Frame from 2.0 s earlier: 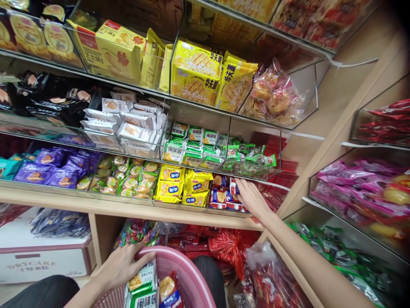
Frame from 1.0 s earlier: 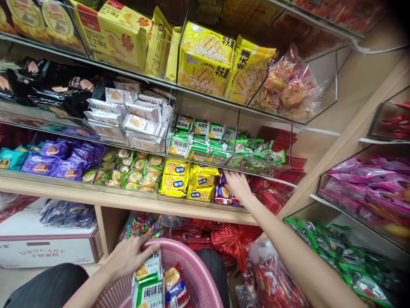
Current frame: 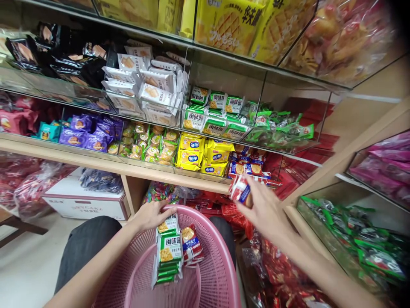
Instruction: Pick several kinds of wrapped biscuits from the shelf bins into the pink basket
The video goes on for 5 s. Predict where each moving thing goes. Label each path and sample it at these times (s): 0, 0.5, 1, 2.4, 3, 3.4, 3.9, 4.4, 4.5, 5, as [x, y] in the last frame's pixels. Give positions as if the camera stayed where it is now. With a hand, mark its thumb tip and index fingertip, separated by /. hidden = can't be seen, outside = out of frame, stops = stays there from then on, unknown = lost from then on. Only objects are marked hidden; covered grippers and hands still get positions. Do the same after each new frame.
pink plastic basket: [170, 267] [167, 274] [168, 272] [170, 268] [169, 273] [168, 278] stops
bunch of red-and-blue biscuit packets: [241, 190] [189, 233] [187, 232] [188, 231] [187, 234] [185, 235] [185, 235] [184, 237] [185, 228] [185, 234]
right hand: [238, 200]/[243, 174] [186, 241]/[193, 218] [181, 238]/[195, 211] [199, 247]/[191, 215] [187, 252]/[181, 219] [186, 254]/[177, 221] [188, 252]/[177, 216] [185, 269]/[176, 225] [178, 282]/[172, 251] [160, 296]/[157, 281]

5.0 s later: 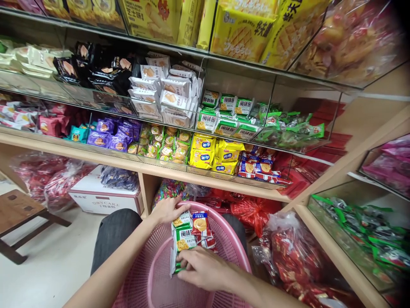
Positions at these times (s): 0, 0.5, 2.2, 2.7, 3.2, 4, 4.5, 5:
pink plastic basket: [184, 265] [185, 267] [187, 248] [185, 268] [187, 247] [191, 237] [200, 225] [197, 224]
bunch of red-and-blue biscuit packets: [201, 225] [200, 225] [200, 221] [203, 217] [202, 210] stops
stack of green-and-white cracker packets: [184, 241] [183, 241] [182, 240] [187, 235] [189, 228] [189, 228] [188, 224] [187, 222]
left hand: [190, 205]/[181, 208] [190, 205]/[181, 207] [185, 199]/[183, 205] [188, 198]/[181, 207] [186, 189]/[180, 202] [184, 191]/[181, 202] [181, 195]/[182, 196] [179, 195]/[181, 197]

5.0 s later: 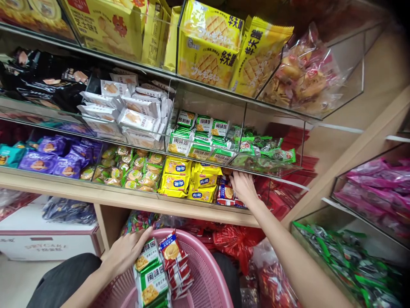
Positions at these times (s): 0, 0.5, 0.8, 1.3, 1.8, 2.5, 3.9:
pink plastic basket: [167, 277] [159, 298] [158, 303] [166, 287] [164, 282] [166, 278] [172, 260]
stack of green-and-white cracker packets: [152, 277] [152, 287] [152, 290] [151, 284] [151, 281] [150, 278] [150, 261]
left hand: [145, 237]/[149, 236] [147, 235]/[149, 240] [149, 236]/[149, 241] [145, 238]/[150, 237] [140, 243]/[150, 231] [134, 246]/[150, 229] [134, 247]/[149, 230]
right hand: [232, 177]/[232, 172] [237, 181]/[234, 174] [239, 183]/[236, 176] [246, 182]/[244, 174] [248, 185]/[244, 177] [261, 189]/[260, 180] [240, 196]/[238, 184]

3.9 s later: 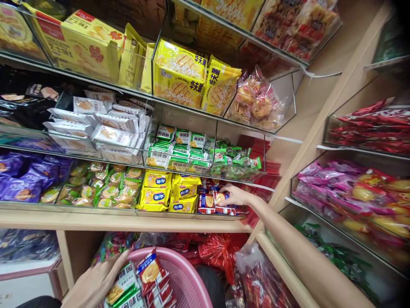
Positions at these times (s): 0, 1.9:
right hand: [220, 204]/[218, 193] [229, 201]/[228, 187]

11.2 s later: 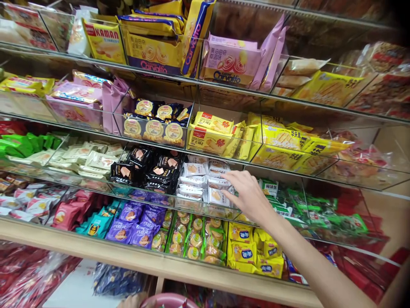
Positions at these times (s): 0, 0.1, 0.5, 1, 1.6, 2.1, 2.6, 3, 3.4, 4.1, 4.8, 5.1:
bunch of white biscuit packets: [219, 181] [219, 181] [223, 180] [221, 191] [220, 189] [221, 173] [197, 172] [196, 172] [199, 172] outside outside outside
right hand: [225, 191]/[220, 178] [219, 187]/[215, 177] [225, 183]/[225, 179] [223, 205]/[225, 205] [220, 205]/[223, 204] [221, 181]/[220, 177] [195, 181]/[192, 176] [196, 185]/[192, 177] [200, 182]/[196, 174] outside outside outside

